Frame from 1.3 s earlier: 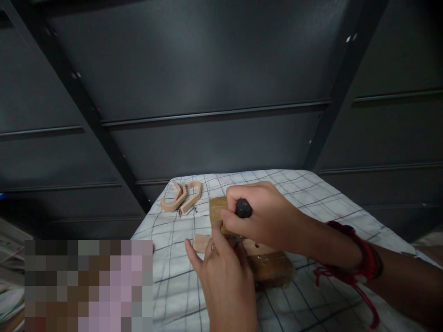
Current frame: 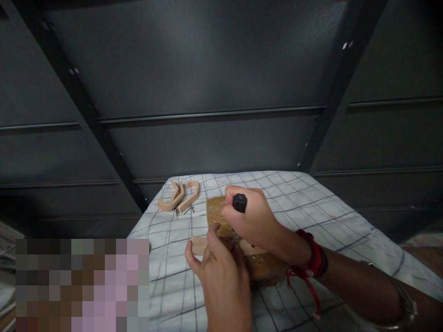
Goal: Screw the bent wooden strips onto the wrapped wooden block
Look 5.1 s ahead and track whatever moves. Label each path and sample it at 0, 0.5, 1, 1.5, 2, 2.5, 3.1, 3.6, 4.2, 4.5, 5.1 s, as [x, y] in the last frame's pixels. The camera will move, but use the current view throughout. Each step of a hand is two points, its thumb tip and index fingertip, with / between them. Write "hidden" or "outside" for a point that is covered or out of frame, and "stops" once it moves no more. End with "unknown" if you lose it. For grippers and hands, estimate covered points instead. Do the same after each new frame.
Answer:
black-handled screwdriver: [239, 205] [240, 209] [237, 208] [235, 210] [236, 202] [240, 210] [237, 210] [236, 212] [233, 213] [233, 213] [237, 213]
bent wooden strip with two holes: [245, 247] [246, 248] [246, 248] [244, 248] [242, 244] [237, 246] stops
left hand: [228, 246]/[220, 225] [229, 244]/[222, 228] [228, 246]/[223, 229] [229, 244]/[224, 231] [225, 244]/[222, 215] [216, 249]/[210, 221] [219, 253]/[187, 218] [220, 253]/[207, 230] stops
right hand: [229, 208]/[241, 211] [229, 211]/[241, 216] [208, 202]/[224, 217] [206, 203]/[211, 208] [218, 203]/[237, 213] [213, 212]/[236, 220] [212, 223]/[230, 219] [232, 218]/[228, 212] [223, 225]/[229, 216] [218, 226]/[220, 209] [235, 212]/[217, 199]

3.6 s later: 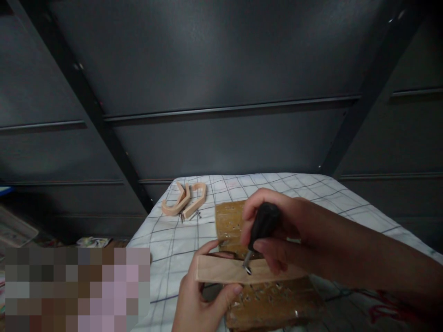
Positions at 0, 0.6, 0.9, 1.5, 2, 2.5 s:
black-handled screwdriver: [260, 232] [254, 234] [255, 234] [262, 237] [262, 238] [255, 241]
small metal screw: [248, 271] [254, 275] [254, 277] [257, 282] [257, 284] [259, 284]
right hand: [253, 241]/[248, 233] [240, 250]/[250, 240] [234, 250]/[238, 229] [259, 234]/[234, 216] [260, 225]/[230, 196] [261, 226]/[230, 212]

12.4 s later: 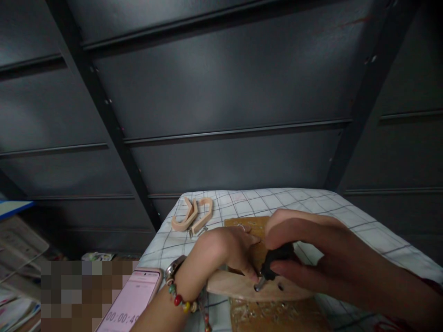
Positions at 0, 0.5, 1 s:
black-handled screwdriver: [273, 263] [283, 269] [282, 268]
right hand: [272, 263]/[271, 263] [280, 277]/[284, 260] [282, 290]/[279, 272]

